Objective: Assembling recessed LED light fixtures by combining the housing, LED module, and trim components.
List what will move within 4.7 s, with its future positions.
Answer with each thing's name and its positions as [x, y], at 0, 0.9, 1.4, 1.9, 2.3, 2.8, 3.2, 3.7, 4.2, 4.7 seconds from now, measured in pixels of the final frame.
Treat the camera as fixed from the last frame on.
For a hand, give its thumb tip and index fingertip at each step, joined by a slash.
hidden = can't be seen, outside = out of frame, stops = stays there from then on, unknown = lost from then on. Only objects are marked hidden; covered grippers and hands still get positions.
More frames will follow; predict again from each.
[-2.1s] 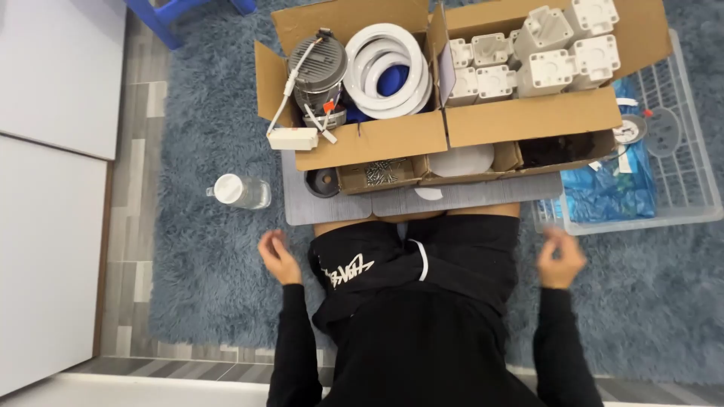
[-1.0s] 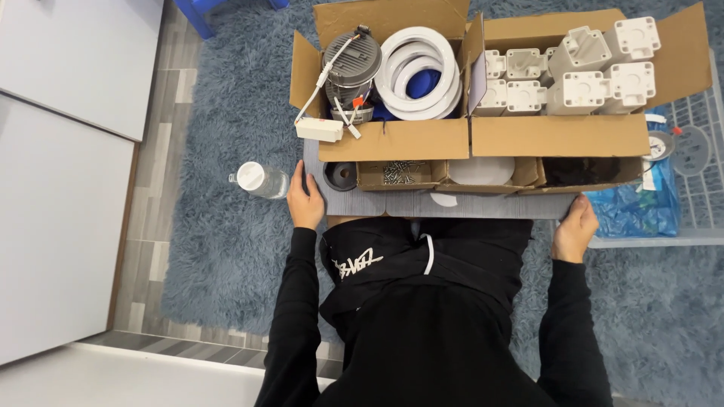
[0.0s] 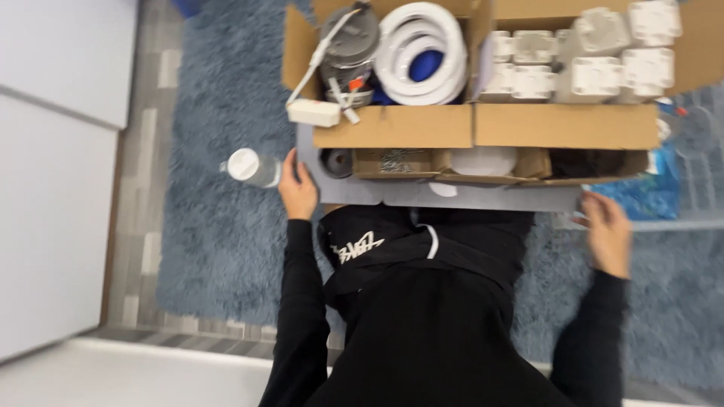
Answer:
white trim ring: [420, 50] [420, 50] [419, 55] [416, 97] [413, 144] [428, 143] [435, 141] [432, 135] stops
frosted diffuser disc: [482, 161] [482, 161] [482, 161] [482, 161] [482, 161] [482, 161] [495, 159] [513, 158] [464, 195] [441, 135]
left hand: [298, 163]/[293, 150] [438, 87]/[437, 4] [439, 89]/[453, 14] unknown
right hand: [590, 199]/[587, 193] [485, 216]/[501, 252] [482, 211]/[501, 251] [481, 211]/[500, 250] [479, 225]/[487, 243] [497, 187]/[495, 172] [465, 168]/[481, 174] [532, 174]/[537, 172] [482, 214]/[490, 213] [490, 205]/[491, 204]

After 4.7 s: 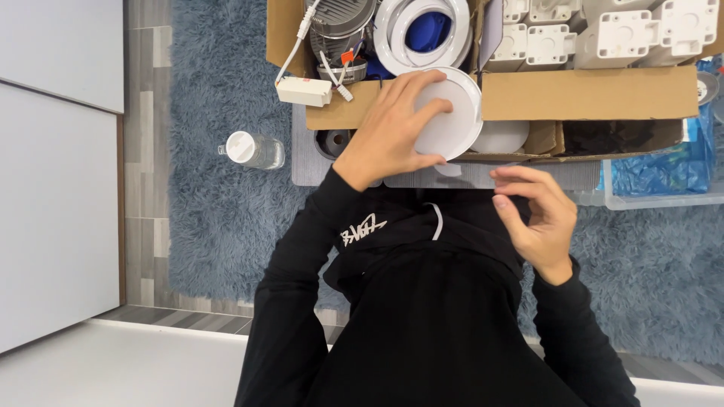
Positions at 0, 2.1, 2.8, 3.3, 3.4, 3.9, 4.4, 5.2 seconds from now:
frosted diffuser disc: [441, 116] [421, 116] [421, 116] [421, 116] [421, 116] hidden hidden hidden
grey LED module with white driver box: [342, 9] [84, 165] [427, 205] [443, 161] [440, 150] [436, 115] stops
left hand: [442, 162]/[448, 110] [348, 250]/[44, 22] [445, 239]/[412, 152] [421, 183]/[403, 132] [422, 170]/[406, 120] [425, 128]/[416, 82] [418, 125]/[415, 89] [420, 130]/[400, 97]
right hand: [497, 193]/[498, 191] [475, 198]/[475, 202] [447, 237]/[476, 212] [486, 167]/[491, 140] [481, 156]/[482, 127] [466, 117]/[469, 82] [460, 119]/[458, 91] [455, 125]/[458, 91]

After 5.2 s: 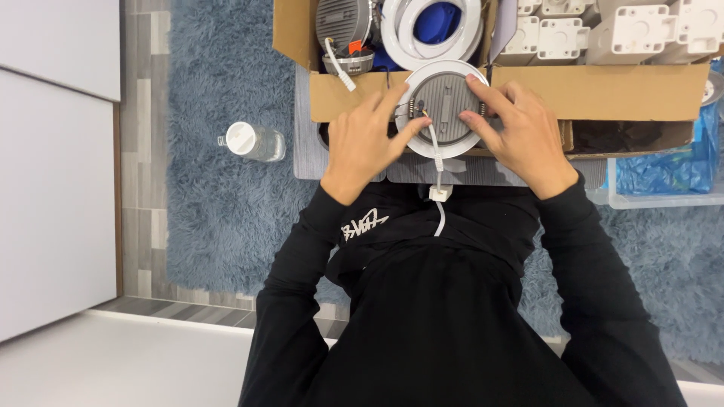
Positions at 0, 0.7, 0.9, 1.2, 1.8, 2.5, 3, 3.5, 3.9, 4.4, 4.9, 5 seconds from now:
white trim ring: [443, 110] [450, 109] [452, 109] [454, 108] [449, 112] [508, 174] [498, 171] [514, 175] [553, 199] [652, 229] outside outside
frosted diffuser disc: hidden hidden hidden hidden hidden hidden hidden hidden hidden [656, 232] outside hidden
grey LED module with white driver box: [446, 107] [451, 111] [452, 111] [454, 112] [441, 113] [473, 177] [467, 175] [481, 176] [510, 192] [579, 225] hidden hidden
left hand: [430, 122]/[410, 87] [462, 142]/[473, 68] [466, 140]/[479, 65] [472, 143]/[482, 67] [459, 148]/[467, 75] [489, 226]/[485, 125] [467, 213]/[478, 132] [480, 216]/[487, 142] [509, 231]/[512, 142] [611, 281]/[649, 182] [572, 248]/[583, 236] [561, 248]/[570, 240]
right hand: [465, 118]/[469, 82] [477, 118]/[481, 82] [476, 121]/[475, 92] [475, 120]/[472, 94] [519, 109]/[515, 80] [484, 257]/[516, 120] [481, 232]/[505, 126] [486, 214]/[508, 133] [578, 240]/[549, 138] [640, 212]/[577, 205] outside outside

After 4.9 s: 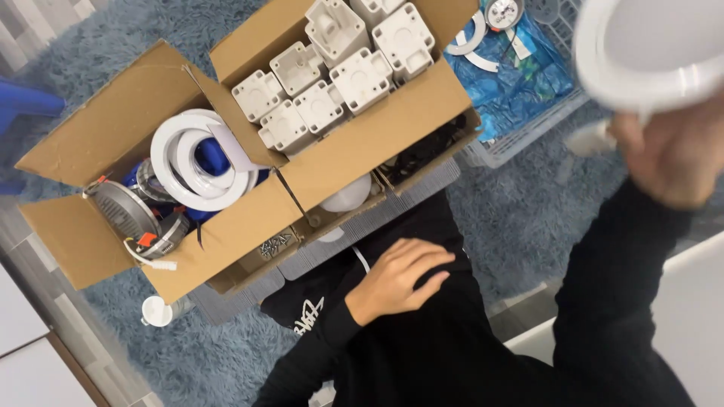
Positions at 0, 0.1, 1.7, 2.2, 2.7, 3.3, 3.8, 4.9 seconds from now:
white trim ring: [662, 40] outside hidden hidden hidden hidden hidden hidden
white trim ring: [200, 162] [200, 162] [200, 162] [216, 145] [227, 198] [244, 282] [258, 266] [254, 265]
frosted diffuser disc: [347, 194] [347, 194] [347, 194] [347, 194] [347, 194] [342, 207] [337, 218] [243, 288]
left hand: [448, 275]/[451, 259] [444, 274]/[448, 261] [272, 241]/[247, 219] [274, 150]/[188, 106] unknown
right hand: [722, 64]/[661, 20] outside unknown

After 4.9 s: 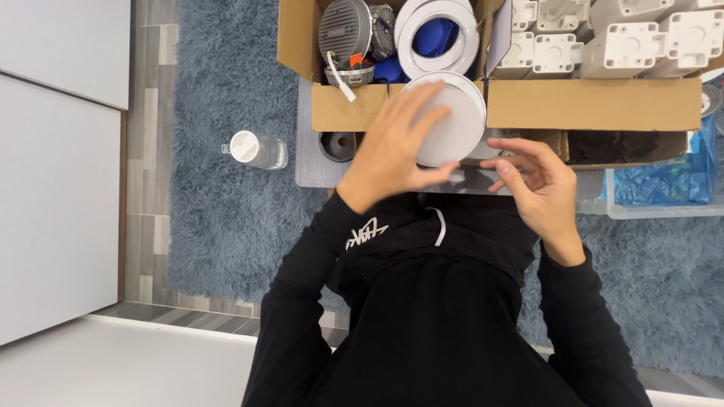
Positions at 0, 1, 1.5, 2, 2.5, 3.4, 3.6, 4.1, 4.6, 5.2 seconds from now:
grey LED module with short white cable: [345, 28] [345, 28] [354, 20] [369, 17] [443, 134] [449, 113] stops
left hand: [457, 164]/[451, 113] [390, 61]/[363, 3] [376, 40]/outside [415, 52]/outside [465, 176]/[418, 77] [431, 120]/[430, 87] [429, 122]/[430, 88] [429, 125]/[430, 93] [428, 124]/[428, 94] [442, 130]/[431, 101]
right hand: [499, 162]/[499, 143] [498, 167]/[494, 163] [489, 172]/[482, 169] [479, 169]/[477, 155] [461, 173]/[490, 157] [485, 118]/[477, 100] [480, 120]/[472, 103] [476, 121]/[465, 104] [473, 122]/[462, 105] [460, 139]/[461, 106]

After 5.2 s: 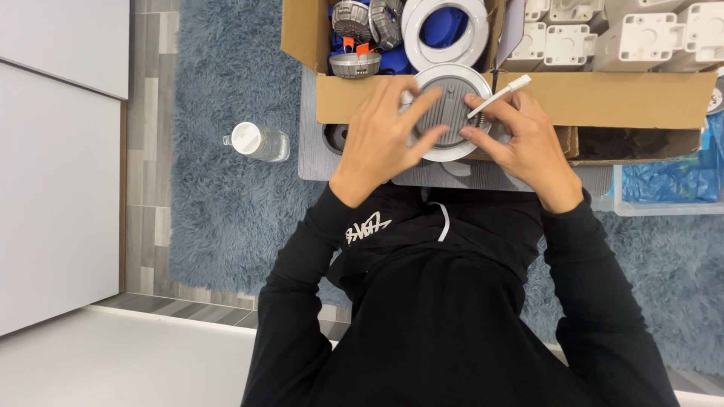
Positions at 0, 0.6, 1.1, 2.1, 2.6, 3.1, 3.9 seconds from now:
white trim ring: [448, 112] [454, 114] [493, 174] [510, 185] [525, 207] [606, 225] [666, 98]
frosted diffuser disc: hidden hidden hidden hidden hidden [620, 227] [669, 94]
grey LED module with short white cable: [449, 111] [455, 115] [467, 173] [483, 186] [499, 205] hidden hidden
left hand: [446, 124]/[436, 94] [466, 152]/[478, 88] [478, 214]/[488, 136] [496, 236]/[510, 147] [508, 260]/[528, 177] [514, 259]/[545, 203] [499, 277]/[504, 268]
right hand: [465, 134]/[466, 100] [490, 131]/[503, 94] [469, 241]/[521, 113] [478, 258]/[524, 119] [548, 258]/[519, 139] [630, 228]/[643, 196] [662, 102]/[672, 100]

